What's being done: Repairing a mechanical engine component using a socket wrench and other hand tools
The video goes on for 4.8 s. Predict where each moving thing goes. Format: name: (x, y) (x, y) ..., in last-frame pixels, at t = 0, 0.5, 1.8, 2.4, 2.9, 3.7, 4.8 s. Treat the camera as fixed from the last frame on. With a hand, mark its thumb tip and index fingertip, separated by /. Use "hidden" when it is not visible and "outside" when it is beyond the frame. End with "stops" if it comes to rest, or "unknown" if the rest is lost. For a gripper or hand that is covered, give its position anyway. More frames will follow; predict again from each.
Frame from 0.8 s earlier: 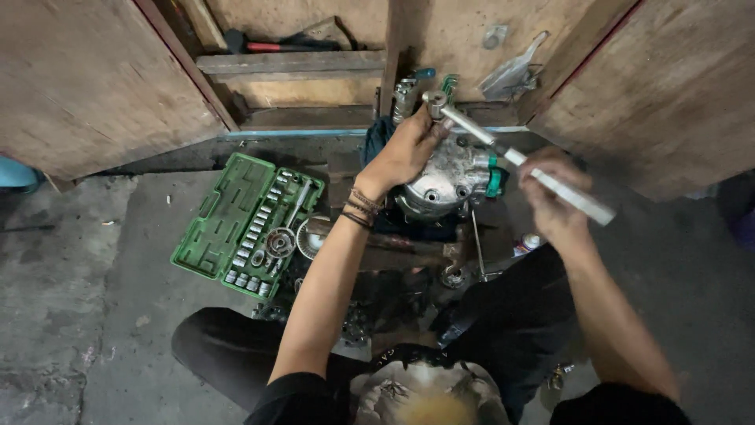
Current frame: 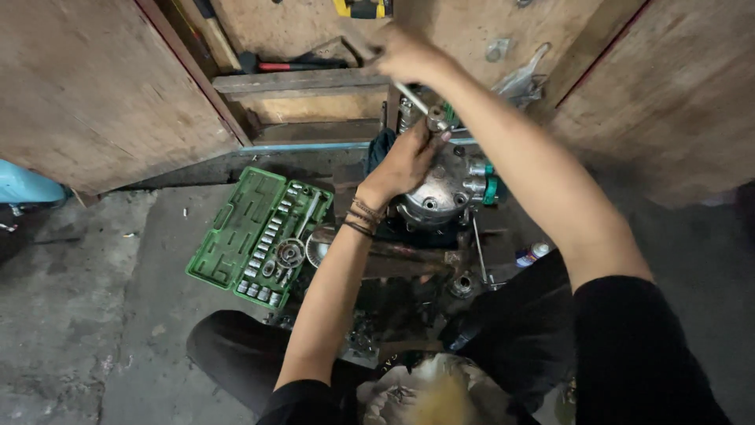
long silver socket wrench: (389, 73) (394, 192) (346, 115) (488, 185) (489, 75) (368, 151) (458, 54)
left hand: (445, 139)/(439, 136) (434, 128)/(448, 107) (441, 138)/(443, 130) (441, 137)/(445, 103) (448, 131)/(449, 100) (421, 144)/(424, 127) (436, 126)/(433, 124)
right hand: (374, 65)/(369, 57) (382, 207)/(385, 201) (339, 129)/(333, 114) (473, 206)/(473, 191) (494, 54)/(487, 57) (366, 165)/(355, 154) (444, 37)/(438, 38)

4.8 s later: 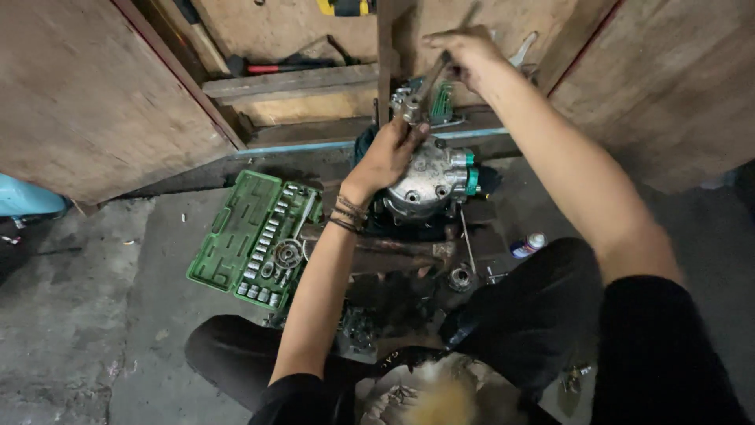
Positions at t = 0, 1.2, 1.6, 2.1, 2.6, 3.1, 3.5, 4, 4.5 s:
long silver socket wrench: (445, 57) (494, 161) (478, 78) (385, 43) (348, 136) (506, 161) (465, 60) (353, 68) (377, 181)
left hand: (424, 129)/(422, 128) (423, 131)/(423, 120) (425, 124)/(426, 124) (421, 127)/(422, 116) (422, 130)/(423, 109) (431, 128)/(431, 111) (426, 126)/(421, 106) (427, 127)/(428, 102) (419, 141)/(420, 117)
right hand: (432, 40)/(426, 40) (481, 175)/(485, 169) (511, 38)/(505, 51) (358, 34)/(365, 12) (304, 167)/(316, 155) (520, 202)/(525, 196) (481, 35)/(474, 37) (337, 75)/(330, 58) (362, 188)/(361, 186)

